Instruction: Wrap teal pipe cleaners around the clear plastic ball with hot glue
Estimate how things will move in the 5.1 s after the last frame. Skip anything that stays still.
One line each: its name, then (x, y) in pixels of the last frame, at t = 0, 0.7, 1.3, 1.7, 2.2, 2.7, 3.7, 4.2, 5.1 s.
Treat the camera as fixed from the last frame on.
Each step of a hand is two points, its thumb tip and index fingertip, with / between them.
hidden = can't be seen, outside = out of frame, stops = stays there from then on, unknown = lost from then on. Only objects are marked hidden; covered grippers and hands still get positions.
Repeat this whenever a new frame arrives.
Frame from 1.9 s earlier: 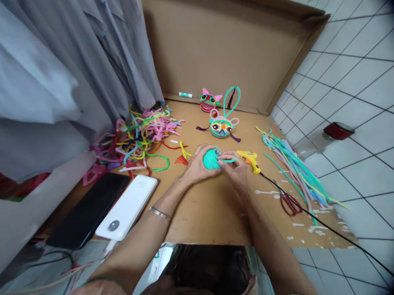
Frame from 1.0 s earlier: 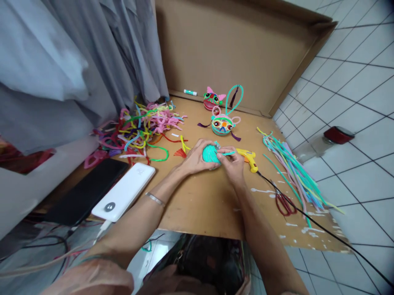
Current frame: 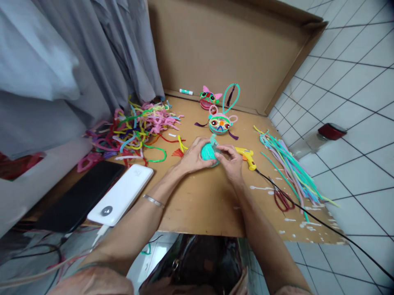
yellow hot glue gun: (247, 155) (247, 155) (247, 155) (247, 155) (247, 155) (247, 155) (244, 152) (251, 130) (240, 136)
right hand: (215, 153)/(217, 149) (223, 153)/(222, 151) (225, 154)/(222, 152) (225, 152)/(221, 152) (221, 153)/(219, 151) (216, 157)/(214, 150) (241, 156)/(249, 157) (246, 135)/(251, 135) (238, 144)/(245, 139)

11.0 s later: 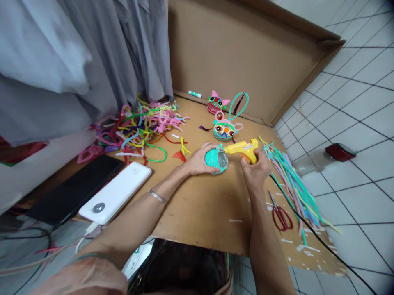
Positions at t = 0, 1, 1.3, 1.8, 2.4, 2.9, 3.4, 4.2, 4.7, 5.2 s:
yellow hot glue gun: (245, 147) (248, 162) (254, 165) stops
right hand: (244, 158)/(250, 153) (243, 161)/(252, 165) (229, 158)/(233, 145) (227, 160)/(225, 163) (225, 164)/(220, 165) (223, 164)/(217, 166) (223, 163)/(217, 163) stops

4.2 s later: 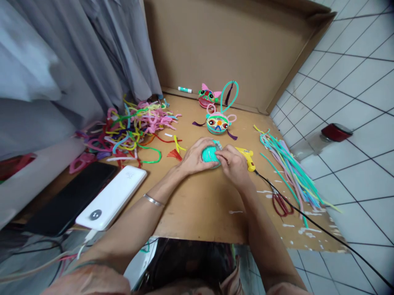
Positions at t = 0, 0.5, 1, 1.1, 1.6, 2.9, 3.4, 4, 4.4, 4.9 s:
right hand: (217, 155)/(212, 156) (218, 155)/(212, 156) (218, 154)/(212, 154) (218, 154)/(211, 154) (218, 154)/(213, 153) (217, 154)/(214, 156) (228, 148)/(221, 150) (220, 151)/(217, 154) (216, 153)/(213, 156) (215, 154)/(212, 157)

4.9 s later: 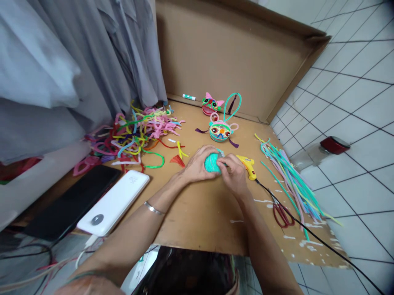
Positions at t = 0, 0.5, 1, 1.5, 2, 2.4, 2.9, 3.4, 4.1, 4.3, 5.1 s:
yellow hot glue gun: (249, 164) (249, 164) (249, 164) (246, 163) (242, 148) stops
left hand: (217, 174)/(219, 154) (217, 173)/(217, 153) (214, 169)/(211, 149) (213, 168)/(211, 149) (213, 168)/(212, 148) (212, 169)/(212, 149) (213, 170)/(214, 149) stops
right hand: (218, 162)/(215, 165) (244, 152)/(237, 154) (250, 156)/(251, 156) (242, 163)/(248, 165) (239, 154)/(244, 150) stops

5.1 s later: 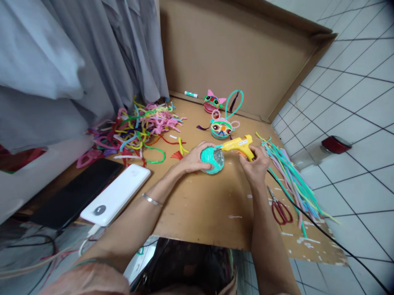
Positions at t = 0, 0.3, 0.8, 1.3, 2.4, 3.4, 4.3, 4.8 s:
yellow hot glue gun: (241, 144) (240, 144) (240, 144) (241, 145) hidden (248, 162) stops

